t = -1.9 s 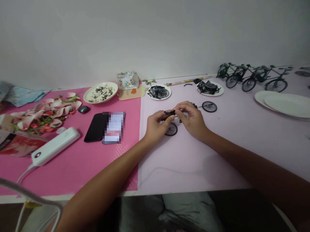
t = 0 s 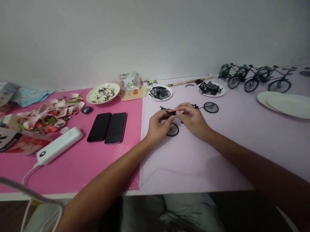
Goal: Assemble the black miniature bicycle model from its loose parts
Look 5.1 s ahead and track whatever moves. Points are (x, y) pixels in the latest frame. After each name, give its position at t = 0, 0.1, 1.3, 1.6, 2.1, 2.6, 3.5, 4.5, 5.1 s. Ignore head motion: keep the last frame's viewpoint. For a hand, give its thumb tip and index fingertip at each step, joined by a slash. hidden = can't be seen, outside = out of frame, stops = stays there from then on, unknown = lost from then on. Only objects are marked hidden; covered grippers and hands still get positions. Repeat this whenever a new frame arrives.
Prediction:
black miniature bicycle frame: (170, 112) (170, 112) (164, 109) (161, 109) (163, 109) (163, 109) (164, 112) (167, 113) (166, 113)
small thin screwdriver: (201, 108) (201, 108) (206, 104) (207, 104) (205, 101) (202, 98) (189, 106) (185, 109) (186, 110)
left hand: (176, 116)/(175, 113) (176, 116)/(175, 113) (170, 111)/(169, 108) (168, 110)/(166, 107) (168, 111)/(167, 109) (168, 112)/(168, 110) (171, 114)/(171, 110) (172, 116)/(173, 112) (173, 116)/(174, 112)
right hand: (176, 113)/(175, 113) (175, 113)/(175, 113) (197, 97)/(195, 99) (199, 106)/(201, 106) (203, 107)/(198, 108) (202, 96)/(200, 99) (184, 107)/(180, 104) (180, 111)/(176, 109) (181, 111)/(177, 111)

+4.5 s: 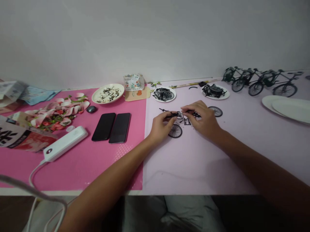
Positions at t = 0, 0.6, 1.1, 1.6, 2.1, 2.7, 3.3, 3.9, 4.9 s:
black miniature bicycle frame: (170, 114) (170, 114) (170, 114) (168, 112) (165, 108) stops
small thin screwdriver: (190, 111) (190, 112) (190, 112) (188, 111) (188, 116) (187, 115) (186, 116) (181, 117) (181, 117)
left hand: (176, 118)/(177, 114) (177, 118)/(178, 114) (176, 118)/(177, 114) (174, 117)/(176, 112) (172, 117)/(176, 113) (171, 117)/(176, 113) (169, 118)/(175, 115) stops
right hand: (185, 113)/(181, 111) (185, 113)/(182, 112) (184, 114)/(182, 113) (184, 115)/(180, 112) (183, 117)/(180, 117) (181, 116)/(183, 117) (181, 115)/(187, 121) (179, 120)/(179, 121) (179, 118)/(178, 121)

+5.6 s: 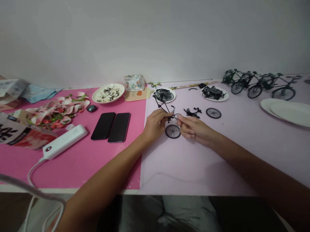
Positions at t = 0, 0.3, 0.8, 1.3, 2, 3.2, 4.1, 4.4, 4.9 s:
black miniature bicycle frame: (164, 108) (164, 107) (164, 108) (164, 108) (166, 107) (176, 113) (175, 116) (173, 115) (164, 118)
small thin screwdriver: (180, 120) (182, 117) (180, 118) (180, 119) (191, 108) (203, 107) (204, 109) (200, 109) (186, 111)
left hand: (166, 116)/(173, 115) (166, 116)/(173, 114) (165, 116)/(173, 116) (165, 116)/(173, 116) (170, 116)/(172, 112) (165, 105)/(164, 105) (180, 127)/(179, 127) (180, 126)/(178, 125) (171, 128)/(168, 128)
right hand: (177, 114)/(179, 126) (177, 118)/(179, 123) (177, 118)/(179, 130) (177, 114)/(180, 127) (183, 111)/(187, 120) (185, 114)/(198, 114) (185, 114)/(198, 117) (186, 113)/(195, 117) (185, 111)/(180, 115)

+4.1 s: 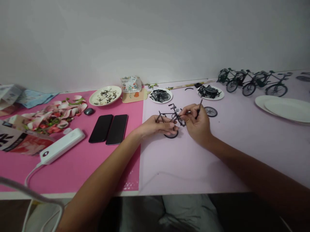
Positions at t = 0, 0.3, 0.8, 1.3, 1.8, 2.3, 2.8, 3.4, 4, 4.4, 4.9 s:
black miniature bicycle frame: (171, 116) (170, 116) (161, 119) stops
small thin screwdriver: (199, 108) (196, 108) (182, 111) (180, 118) (178, 117) (179, 118) (181, 120) stops
left hand: (177, 127)/(176, 127) (177, 126)/(175, 125) (168, 128)/(165, 128) (168, 127)/(164, 128) (168, 128)/(164, 128) (168, 128)/(164, 128) (167, 129)/(163, 130) stops
right hand: (181, 114)/(194, 117) (182, 113)/(191, 117) (181, 111)/(176, 115) (177, 116)/(171, 117) (175, 117)/(171, 118) (175, 118)/(175, 118) (174, 120)/(175, 127) (174, 120)/(175, 128) stops

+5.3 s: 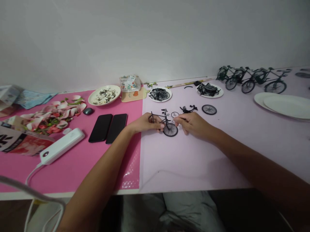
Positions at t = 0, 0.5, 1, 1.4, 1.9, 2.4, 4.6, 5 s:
black miniature bicycle frame: (160, 118) (161, 117) (160, 115) (161, 115) (161, 114) (161, 111) stops
small thin screwdriver: (181, 118) (185, 113) (201, 102) (201, 105) hidden hidden (199, 109) (199, 109)
curved black miniature fender: hidden hidden hidden hidden hidden (184, 105) (193, 99) (193, 99)
left hand: (167, 128)/(163, 130) (168, 127)/(164, 129) (167, 123)/(162, 126) (169, 123)/(163, 125) (169, 122)/(164, 125) (170, 122)/(163, 121) (171, 121)/(167, 120) (170, 121)/(166, 121)
right hand: (173, 119)/(177, 128) (176, 115)/(179, 123) (197, 102)/(197, 105) (192, 107)/(193, 108) (193, 108)/(193, 108) (191, 107)/(190, 109) (209, 106)/(209, 104) (195, 104)/(193, 104)

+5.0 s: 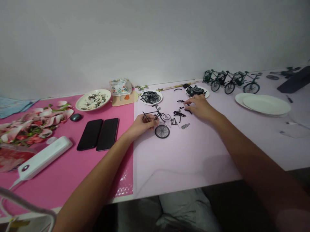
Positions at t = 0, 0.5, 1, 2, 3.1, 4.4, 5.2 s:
black miniature bicycle frame: (153, 115) (153, 115) (154, 115) (174, 131) (171, 126) (171, 118) (167, 112)
tiny black bicycle fitting: (182, 108) (181, 110) (184, 102) (166, 115) (165, 115) (167, 116) (164, 114)
left hand: (162, 123)/(158, 123) (163, 123)/(160, 122) (164, 123)/(159, 122) (176, 125)/(173, 132) (171, 122)/(168, 127) (165, 118)/(171, 119) (163, 118)/(166, 120)
right hand: (185, 106)/(184, 105) (182, 109)/(181, 111) (185, 103)/(183, 101) (168, 115)/(171, 113) (167, 118)/(171, 114) (169, 115)/(167, 114) (169, 116)/(166, 114)

